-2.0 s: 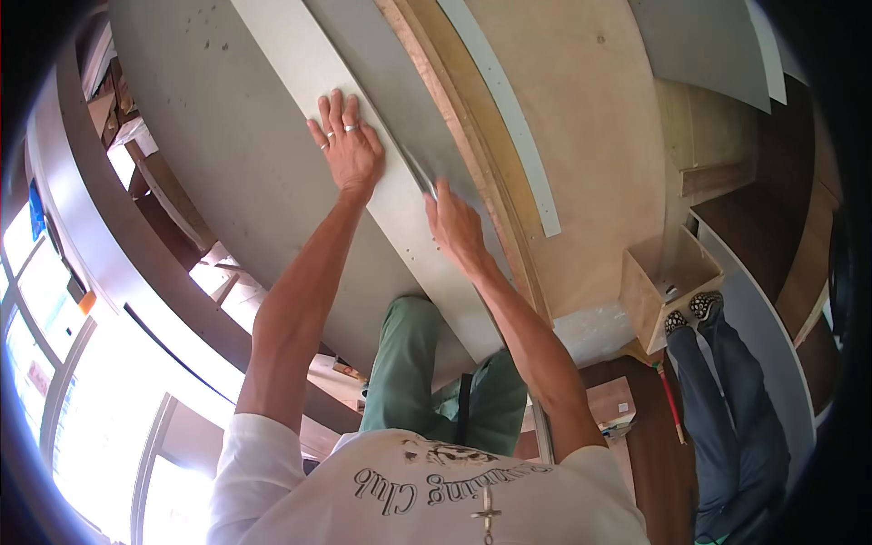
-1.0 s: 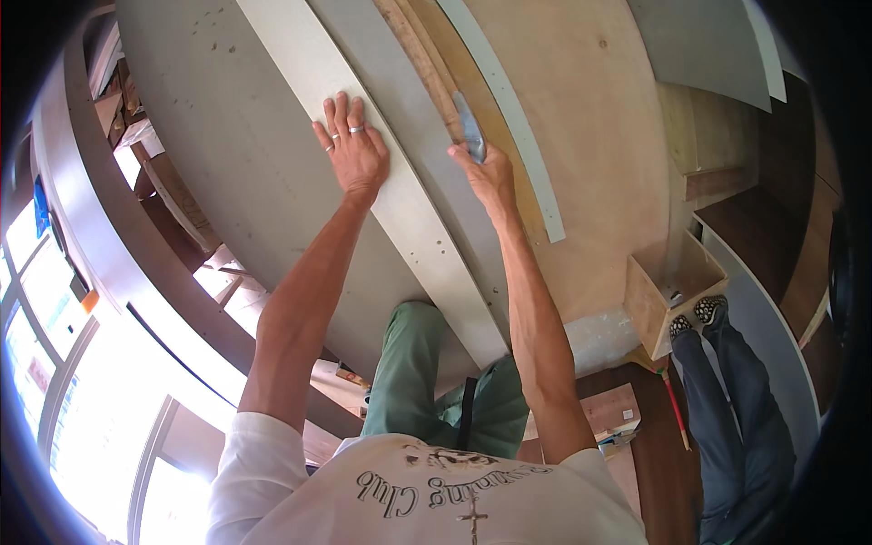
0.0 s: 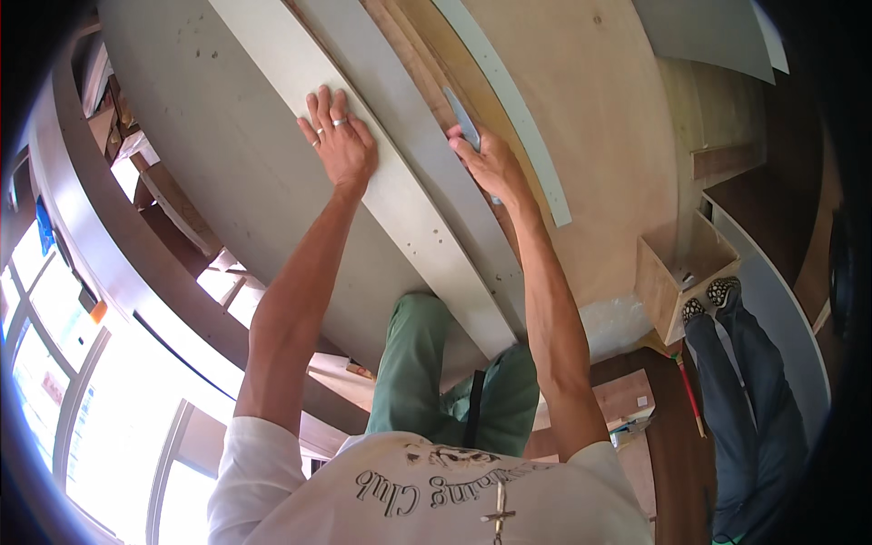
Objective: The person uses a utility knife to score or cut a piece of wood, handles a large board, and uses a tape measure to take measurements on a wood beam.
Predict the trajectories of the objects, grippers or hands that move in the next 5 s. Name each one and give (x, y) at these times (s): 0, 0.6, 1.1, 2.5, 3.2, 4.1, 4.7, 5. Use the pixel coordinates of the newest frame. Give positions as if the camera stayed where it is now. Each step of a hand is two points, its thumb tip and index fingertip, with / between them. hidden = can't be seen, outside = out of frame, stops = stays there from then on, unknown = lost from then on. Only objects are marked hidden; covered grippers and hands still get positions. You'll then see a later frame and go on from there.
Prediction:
utility knife: (465, 123) (463, 261) (506, 317) (490, 290) (490, 248) (464, 247) (472, 249) (516, 333)
left hand: (350, 119)/(341, 91) (343, 108)/(327, 87) (332, 92)/(321, 75) (426, 233)/(424, 211) stops
right hand: (456, 145)/(457, 142) (459, 266)/(461, 255) (496, 330)/(500, 322) (493, 310)/(500, 307) (488, 264)/(492, 246) (473, 264)/(478, 252) (479, 276)/(485, 264) (517, 349)/(524, 338)

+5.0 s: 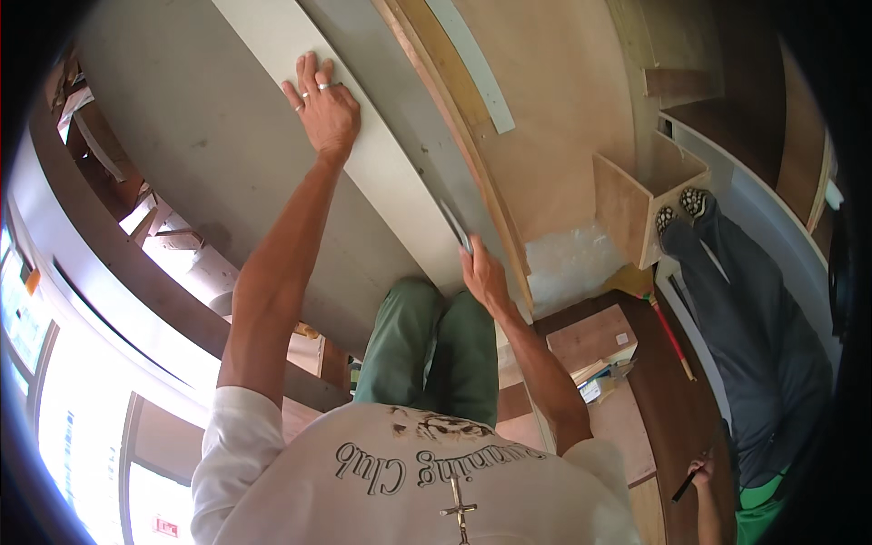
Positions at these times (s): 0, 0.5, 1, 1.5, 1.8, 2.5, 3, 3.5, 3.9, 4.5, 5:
utility knife: (459, 232) (473, 265) (435, 176) (405, 95) (412, 155) (407, 140) (427, 182) (448, 221) (468, 254) (510, 331) (526, 359)
left hand: (334, 87)/(330, 62) (332, 84)/(328, 59) (335, 92)/(327, 63) (337, 93)/(330, 66) (336, 94)/(330, 68) (333, 88)/(328, 62) (333, 88)/(329, 63) (334, 83)/(330, 59) (332, 79)/(328, 60) (310, 64)/(299, 46) (303, 57)/(292, 43)
right hand: (463, 252)/(470, 238) (476, 275)/(483, 266) (435, 189)/(444, 176) (399, 116)/(411, 107) (410, 173)/(422, 162) (411, 160)/(420, 148) (437, 203)/(443, 195) (459, 244)/(466, 234) (475, 272)/(482, 264) (509, 338)/(514, 336) (524, 362)/(529, 357)

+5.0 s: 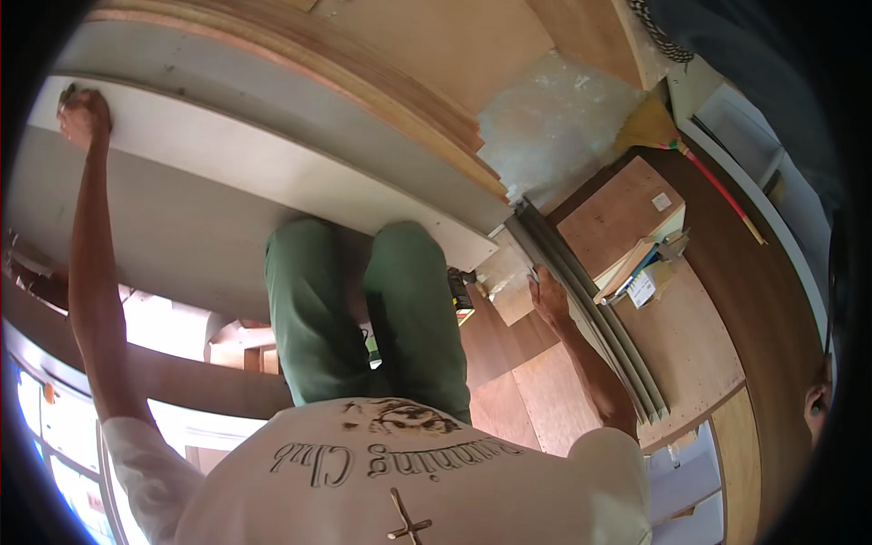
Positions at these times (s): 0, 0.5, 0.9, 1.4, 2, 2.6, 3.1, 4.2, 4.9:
utility knife: (530, 271) (361, 164) (488, 240) (454, 202) (413, 194) (303, 135) (165, 75) (241, 54) (256, 29)
long grey laminate strip: (225, 75) (225, 75) (225, 75) (225, 75) (225, 75) (225, 75) (225, 75) (167, 45) (166, 42)
right hand: (528, 275)/(533, 266) (376, 179)/(384, 166) (490, 248)/(496, 242) (457, 217)/(465, 204) (424, 209)/(431, 197) (317, 151)/(323, 130) (184, 92)/(195, 78) (254, 73)/(242, 39) (257, 52)/(259, 41)

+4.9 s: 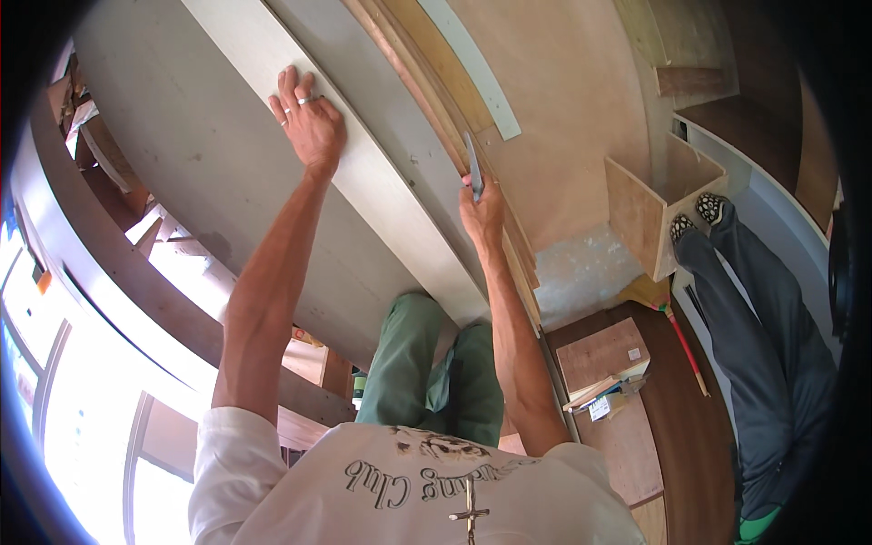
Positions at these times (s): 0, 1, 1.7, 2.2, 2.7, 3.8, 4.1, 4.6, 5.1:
utility knife: (474, 170) (464, 184) (510, 285) (510, 273) (520, 300) (473, 271) (493, 307) (532, 361) (477, 281)
long grey laminate strip: (381, 95) (367, 111) (395, 139) (432, 176) (435, 178) (463, 215) stops
left hand: (317, 101)/(313, 74) (316, 97)/(310, 75) (310, 91)/(306, 69) (431, 164)/(450, 154) (474, 235)/(485, 222) (438, 207)/(441, 196) (421, 200)/(418, 188) stops
right hand: (470, 191)/(471, 179) (462, 190)/(464, 183) (505, 293)/(513, 274) (510, 284)/(517, 273) (523, 306)/(527, 297) (482, 290)/(484, 286) (501, 321)/(501, 317) (529, 363)/(532, 362) (488, 301)/(489, 296)

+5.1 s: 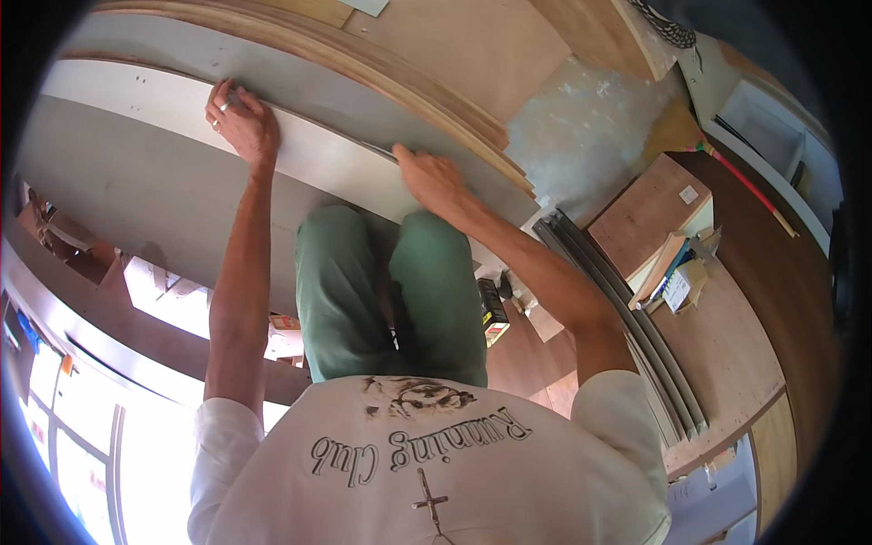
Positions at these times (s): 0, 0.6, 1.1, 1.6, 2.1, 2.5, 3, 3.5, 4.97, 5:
utility knife: (386, 153) (550, 246) (513, 186) (524, 176) (519, 192) (541, 180) (526, 169) (534, 179) (744, 344) (745, 303)
long grey laminate strip: (245, 65) (245, 65) (261, 72) (261, 72) (258, 76) (247, 41) (148, 23) (154, 47) (106, 67) (106, 67)
left hand: (245, 90)/(232, 81) (259, 84)/(246, 72) (372, 114)/(380, 93) (378, 113)/(381, 99) (376, 125)/(375, 114) (395, 111)/(404, 104) (386, 108)/(399, 88) (266, 183)/(262, 158) (211, 230)/(210, 214) (222, 221)/(221, 204)
right hand: (415, 172)/(415, 166) (554, 255)/(555, 245) (511, 195)/(518, 181) (518, 193)/(522, 185) (517, 213)/(518, 211) (536, 193)/(536, 193) (519, 185)/(531, 180) (520, 208)/(525, 193) (712, 356)/(713, 351) (711, 348)/(714, 339)

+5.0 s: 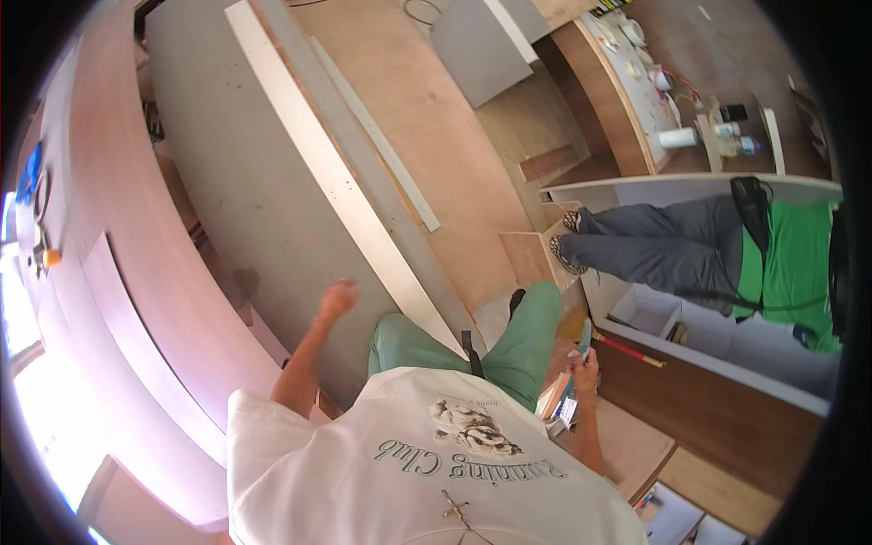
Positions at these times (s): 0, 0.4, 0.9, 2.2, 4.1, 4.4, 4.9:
utility knife: (585, 339) (530, 278) (494, 195) (352, 170) hidden hidden hidden
left hand: (354, 292)/(353, 284) (512, 309)/(509, 297) (505, 221)/(496, 218) (376, 176)/(366, 184) unknown
right hand: (577, 358)/(578, 357) (528, 280)/(522, 272) (524, 217)/(516, 212) (474, 96)/(472, 101) unknown

